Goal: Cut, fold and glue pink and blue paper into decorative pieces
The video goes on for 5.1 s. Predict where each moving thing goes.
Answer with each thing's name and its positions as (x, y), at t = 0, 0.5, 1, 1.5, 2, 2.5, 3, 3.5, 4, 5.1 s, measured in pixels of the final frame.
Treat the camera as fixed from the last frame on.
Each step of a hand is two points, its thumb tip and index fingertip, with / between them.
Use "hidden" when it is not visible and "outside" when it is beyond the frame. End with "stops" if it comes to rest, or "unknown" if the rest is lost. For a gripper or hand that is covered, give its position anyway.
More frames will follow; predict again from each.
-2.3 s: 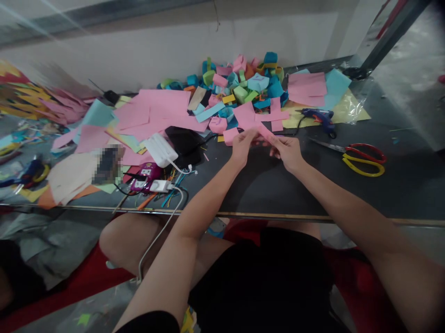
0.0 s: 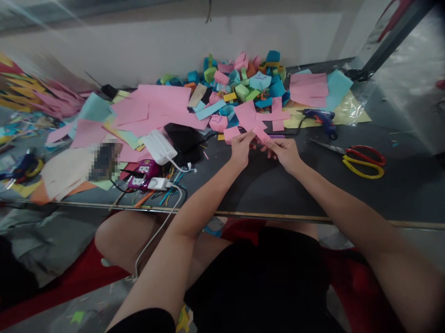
left hand: (257, 128)/(259, 133) (258, 128)/(260, 129) (256, 129)/(260, 130) (256, 127)/(259, 129) (258, 132)/(261, 127) (258, 131)/(257, 131) (259, 131)/(256, 133) (261, 133)/(259, 135) (260, 132)/(259, 135) (261, 136)/(262, 135)
right hand: (264, 138)/(261, 148) (265, 137)/(261, 146) (264, 138)/(261, 146) (264, 138)/(260, 147) (267, 138)/(268, 143) (271, 132)/(270, 142) (272, 133)/(269, 143) (269, 135)/(268, 142) stops

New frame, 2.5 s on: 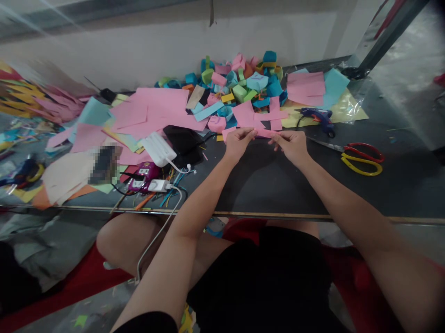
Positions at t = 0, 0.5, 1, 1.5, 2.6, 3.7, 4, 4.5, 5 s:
folded pink paper strip: (265, 133) (265, 135) (264, 136) (264, 137) (264, 138) (273, 141) (274, 135) (271, 145) (269, 144)
left hand: (256, 131)/(255, 131) (257, 131)/(254, 133) (259, 133)/(257, 135) (257, 132)/(257, 135) (259, 136)/(260, 135) (265, 143)/(267, 135) (265, 138)/(265, 132) (269, 145)/(271, 135) (268, 142)/(272, 136)
right hand: (269, 131)/(268, 141) (269, 132)/(267, 143) (267, 135)/(266, 141) (267, 133)/(266, 141) (267, 136)/(266, 141) (285, 119)/(264, 135) (284, 120)/(265, 137) (264, 140)/(265, 142) (268, 133)/(266, 136)

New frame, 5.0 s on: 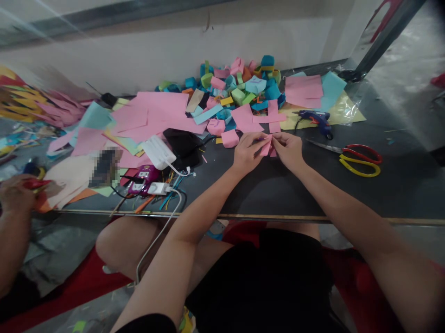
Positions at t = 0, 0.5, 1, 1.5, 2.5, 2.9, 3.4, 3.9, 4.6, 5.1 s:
folded pink paper strip: (268, 146) (269, 144) (267, 148) (267, 148) (264, 143) stops
left hand: (266, 145)/(270, 139) (264, 141)/(265, 138) (262, 140)/(262, 139) (262, 141)/(263, 140) (262, 140)/(259, 140) (264, 138)/(261, 141) stops
right hand: (267, 136)/(265, 138) (265, 137)/(263, 136) (262, 143)/(261, 140) (262, 143)/(260, 139) (264, 143)/(261, 141) (262, 139)/(261, 142) (262, 141)/(263, 147) stops

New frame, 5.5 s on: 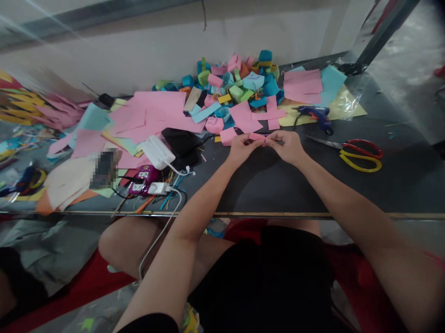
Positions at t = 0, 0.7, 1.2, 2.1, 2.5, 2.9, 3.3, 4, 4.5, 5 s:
folded pink paper strip: (259, 138) (259, 138) (263, 141) (265, 147) (264, 149) (264, 151) (264, 151) (265, 153) (267, 151) (269, 149)
right hand: (261, 140)/(262, 144) (263, 142)/(262, 144) (261, 146)/(266, 149) (260, 140)/(265, 154) (261, 144)/(266, 158) (259, 144)/(266, 157) (261, 147)/(260, 156) (264, 147)/(261, 156) (261, 139)/(269, 155) (265, 138)/(265, 150)

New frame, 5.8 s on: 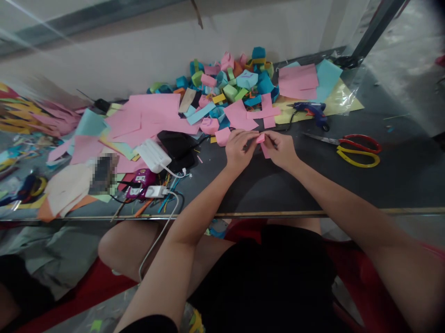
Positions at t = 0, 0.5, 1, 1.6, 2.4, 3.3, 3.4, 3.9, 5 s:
right hand: (261, 136)/(255, 142) (261, 138)/(257, 147) (260, 134)/(254, 141) (265, 131)/(254, 140) (260, 134)/(252, 143) (253, 140)/(255, 152) (253, 139)/(254, 152) (252, 137)/(253, 150) (255, 138)/(259, 143)

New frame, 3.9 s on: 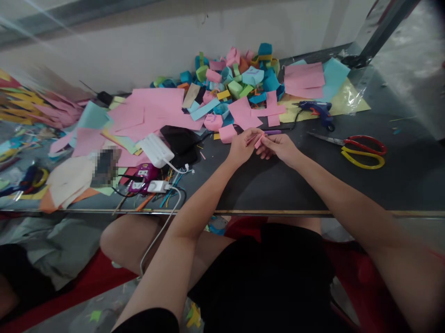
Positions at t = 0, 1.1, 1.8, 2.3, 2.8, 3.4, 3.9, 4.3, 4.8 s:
right hand: (256, 135)/(257, 148) (260, 136)/(263, 141) (261, 134)/(264, 137) (264, 135)/(264, 137) (264, 138)/(260, 141) (263, 141)/(258, 135) (265, 138)/(259, 133) (263, 131)/(263, 133) (265, 133)/(263, 134)

